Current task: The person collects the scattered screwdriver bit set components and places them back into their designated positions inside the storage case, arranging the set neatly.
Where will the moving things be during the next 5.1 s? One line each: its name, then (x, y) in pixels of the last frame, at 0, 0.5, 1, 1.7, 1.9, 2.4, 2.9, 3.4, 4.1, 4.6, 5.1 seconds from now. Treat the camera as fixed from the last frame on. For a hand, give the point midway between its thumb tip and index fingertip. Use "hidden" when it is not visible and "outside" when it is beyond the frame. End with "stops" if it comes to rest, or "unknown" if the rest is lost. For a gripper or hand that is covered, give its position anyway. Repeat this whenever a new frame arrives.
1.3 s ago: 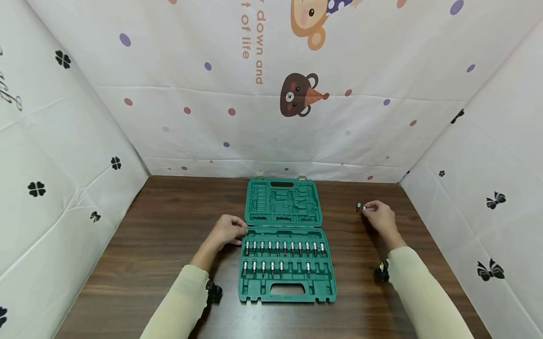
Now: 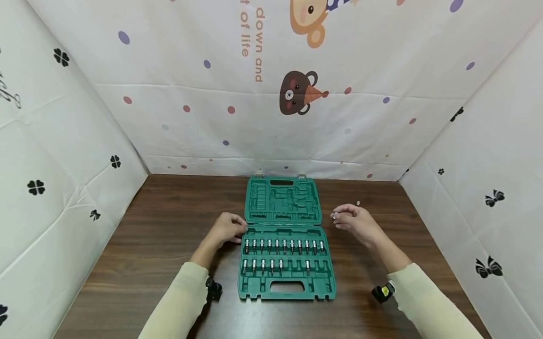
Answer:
silver bit socket: (334, 217) (321, 227) (305, 244) (293, 261) (291, 262) stops
right hand: (338, 215) (323, 226) (307, 242) (295, 262) (293, 265) (290, 266) (288, 263) (288, 262) (297, 255) (315, 235) (337, 216)

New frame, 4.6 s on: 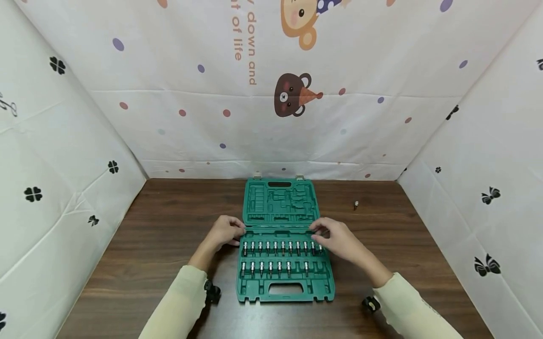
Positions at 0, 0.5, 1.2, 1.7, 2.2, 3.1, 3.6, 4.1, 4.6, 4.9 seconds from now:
silver bit socket: (356, 204) (356, 204) (356, 204) (356, 204) (355, 204) (356, 205) (354, 209) (346, 212) (332, 220) (322, 228)
right hand: (313, 236) (335, 216) (357, 201) (361, 201) (359, 203) (362, 207) (358, 207) (349, 211) (336, 218) (325, 228)

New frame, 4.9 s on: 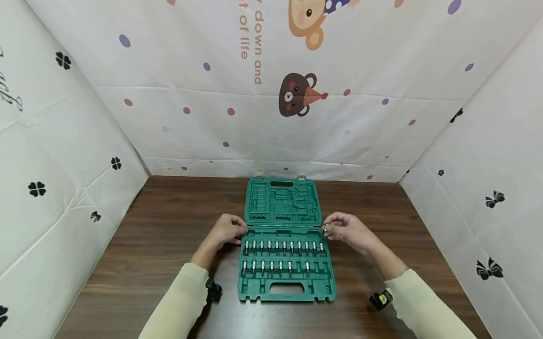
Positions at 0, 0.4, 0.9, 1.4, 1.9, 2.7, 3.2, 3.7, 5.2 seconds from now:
silver bit socket: (326, 229) (315, 244) (304, 257) (300, 263) stops
left hand: (247, 231) (247, 231) (247, 230) (248, 231) (248, 231) (248, 231) (247, 231) (247, 231) (256, 198)
right hand: (328, 228) (317, 242) (307, 258) (302, 265) (299, 268) (298, 266) (298, 264) (298, 265) (310, 207)

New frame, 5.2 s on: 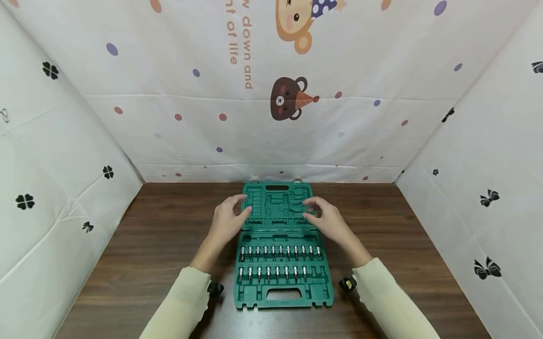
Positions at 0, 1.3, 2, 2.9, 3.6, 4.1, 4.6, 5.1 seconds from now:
green plastic tool case: (282, 245) (281, 245) (281, 244) (281, 236) (282, 229) (284, 222) (284, 218) (283, 214)
left hand: (250, 203) (245, 194) (245, 195) (246, 185) (246, 179) (245, 178) (244, 179) (242, 184)
right hand: (306, 210) (313, 194) (312, 192) (318, 183) (324, 178) (328, 174) (330, 177) (330, 182)

